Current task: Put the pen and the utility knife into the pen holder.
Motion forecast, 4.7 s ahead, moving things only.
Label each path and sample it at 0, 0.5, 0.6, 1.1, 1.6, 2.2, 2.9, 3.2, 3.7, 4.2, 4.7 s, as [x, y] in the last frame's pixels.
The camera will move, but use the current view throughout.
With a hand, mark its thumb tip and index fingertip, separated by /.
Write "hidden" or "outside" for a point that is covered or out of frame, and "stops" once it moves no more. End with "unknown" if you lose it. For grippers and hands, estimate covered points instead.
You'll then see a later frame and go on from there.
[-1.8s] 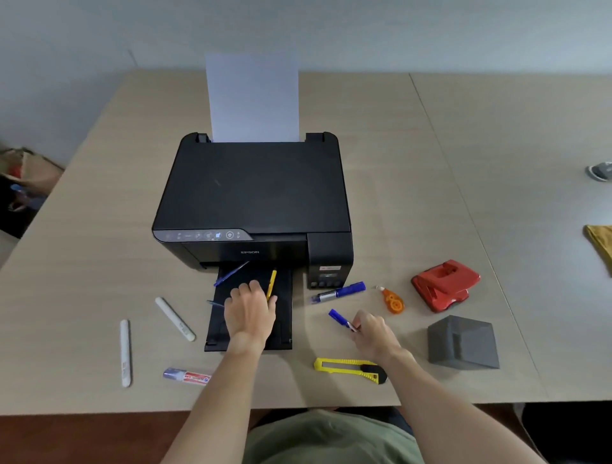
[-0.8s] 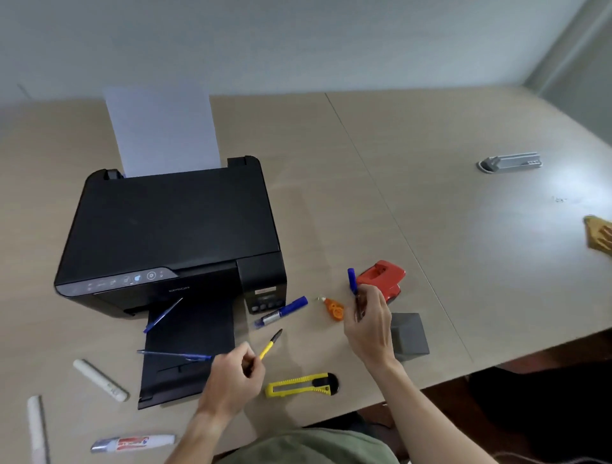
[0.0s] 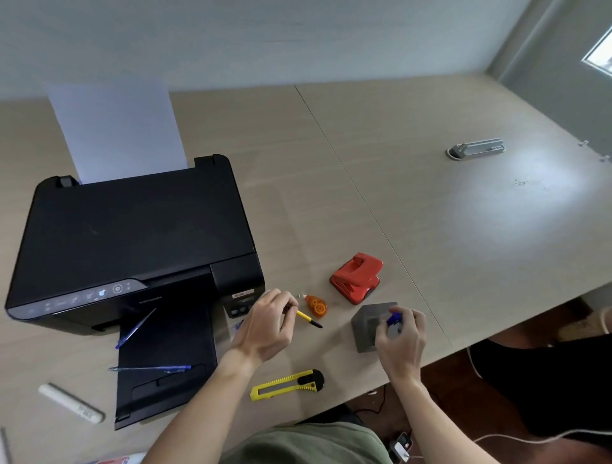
yellow pen: [301, 315] [325, 290] [340, 296] [369, 318] stops
white marker with blue cap: [392, 321] [366, 305] stops
yellow utility knife: [287, 385] [287, 385] [287, 385] [287, 385] [292, 382] [295, 373] [308, 328] [317, 307] [361, 297] [374, 318] [374, 318]
orange correction tape: [316, 304] [316, 304] [315, 304] [314, 300] [314, 297] [322, 309] [354, 291] [397, 314] [383, 322] stops
left hand: [295, 308]/[296, 311] [316, 282]/[318, 284] [329, 285]/[331, 286] [328, 307]/[338, 306] [282, 401]/[274, 374] [277, 376]/[277, 361] [297, 321]/[303, 317] [325, 290]/[317, 297] [356, 279]/[355, 276] [345, 317]/[341, 313] [221, 345]/[221, 350]
right hand: [382, 322]/[386, 314] [411, 335]/[404, 333] [411, 350]/[403, 356] [374, 370]/[374, 377] [316, 316]/[314, 300] [324, 330]/[315, 319] [358, 297]/[352, 286] [399, 318]/[397, 301] [419, 323]/[413, 308] [415, 301]/[406, 294] [311, 294]/[303, 286]

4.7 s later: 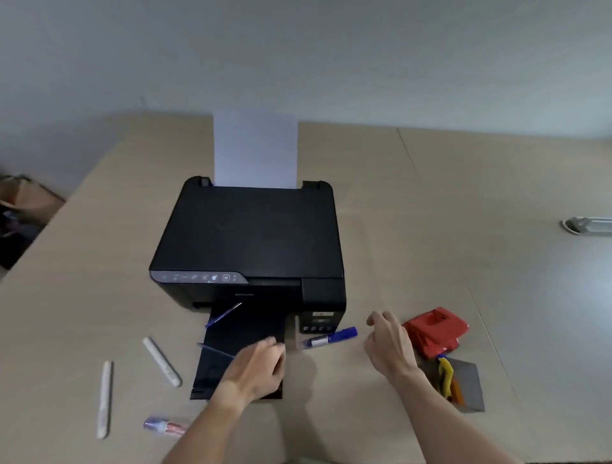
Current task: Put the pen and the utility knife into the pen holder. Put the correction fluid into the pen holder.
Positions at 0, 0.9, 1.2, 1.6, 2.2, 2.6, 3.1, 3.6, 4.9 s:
blue and silver marker: [330, 338] [377, 310] [493, 333] [486, 385] [461, 393] stops
blue ballpoint pen: [224, 353] [350, 345] [394, 335] [481, 315] [490, 355] [496, 365] [456, 362] stops
blue ballpoint pen: [224, 315] [224, 315] [224, 315] [224, 315] [224, 315] [224, 315] [224, 315] [224, 315] [335, 304]
white correction fluid pen: [169, 428] [169, 428] [169, 428] [169, 428] [169, 428] [169, 428] [169, 428] [193, 433] [267, 341]
left hand: [283, 357]/[281, 363] [326, 352]/[347, 335] [387, 322]/[412, 307] [449, 311]/[461, 306] [459, 347]/[463, 346] [452, 347]/[458, 347] [309, 367]/[310, 373] [179, 442]/[185, 413] [257, 351]/[264, 353]
right hand: [376, 333]/[368, 323] [380, 315]/[379, 308] [496, 333]/[495, 334] [477, 377]/[484, 384] [472, 400]/[482, 406] [464, 435]/[473, 457] [358, 375]/[361, 387] [247, 337]/[234, 323] [336, 308]/[332, 299]

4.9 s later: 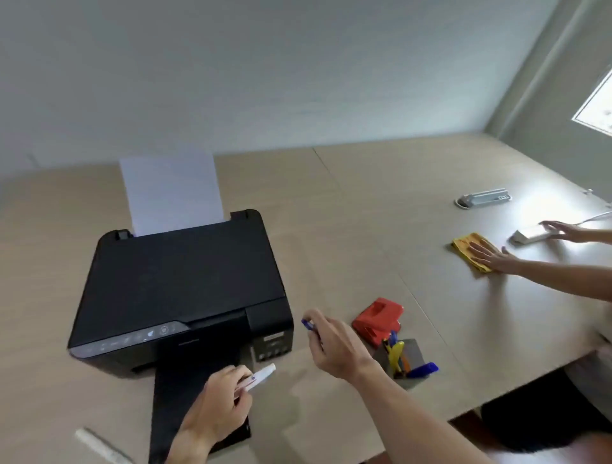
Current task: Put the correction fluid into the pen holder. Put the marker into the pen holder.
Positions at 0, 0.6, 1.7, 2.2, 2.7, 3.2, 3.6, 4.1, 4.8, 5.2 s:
blue ballpoint pen: [311, 327] [453, 362] [421, 349] [421, 349] [421, 349] [421, 349] [421, 349] [421, 349] hidden hidden
white correction fluid pen: [252, 381] [368, 333] [426, 370] stops
white highlighter with pink end: outside outside outside outside outside outside [200, 409] [348, 356] [412, 353] [416, 368]
white highlighter with yellow end: [103, 448] [103, 448] [103, 448] [103, 448] [110, 444] [117, 425] [240, 377] [403, 372] [441, 372] [451, 385]
left hand: [243, 393]/[250, 393] [375, 340]/[375, 339] [345, 360]/[354, 367] [116, 462]/[128, 459] outside outside [172, 407]/[171, 425] [342, 340]/[338, 351] [408, 331]/[406, 331] [424, 346]/[425, 342]
right hand: [313, 331]/[307, 324] [457, 352]/[458, 346] [399, 405]/[396, 414] [213, 416]/[214, 422] outside/[139, 462] [164, 424]/[144, 420] [261, 376]/[261, 381] [418, 398]/[411, 380] [471, 366]/[458, 359] [468, 360]/[463, 358]

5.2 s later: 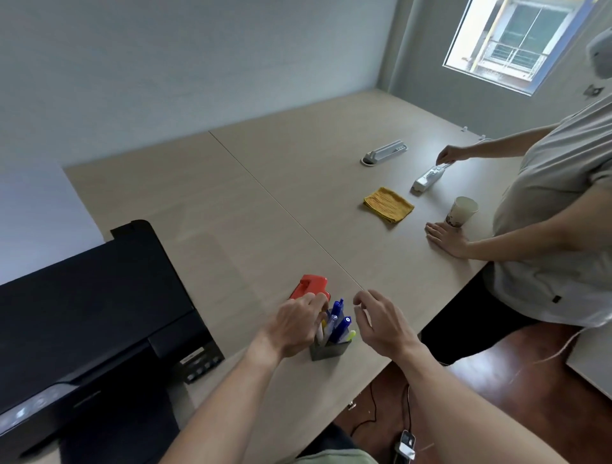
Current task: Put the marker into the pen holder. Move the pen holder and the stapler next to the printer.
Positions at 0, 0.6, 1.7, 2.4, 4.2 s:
yellow utility knife: [324, 325] [324, 325] [252, 295] [203, 257] [183, 239]
blue and silver marker: [339, 330] [339, 330] [280, 302] [232, 263] [208, 244]
white correction fluid pen: [332, 322] [332, 322] [271, 297] [223, 261] [198, 245]
white highlighter with pink end: [319, 332] [323, 320] [259, 295] [210, 258] [190, 243]
white highlighter with yellow end: [348, 336] [348, 336] [283, 306] [234, 268] [214, 246]
gray pen holder: [329, 342] [337, 344] [272, 312] [229, 276] [200, 255]
red hole punch (stapler): [310, 289] [310, 289] [321, 305] [290, 281] [251, 249]
left hand: [321, 310]/[322, 306] [327, 346]/[325, 339] [257, 324]/[261, 312] [209, 273]/[212, 264] [234, 269]/[228, 259]
right hand: [360, 308]/[356, 308] [374, 310]/[367, 315] [313, 303]/[326, 307] [268, 272]/[273, 259] [227, 239]/[233, 235]

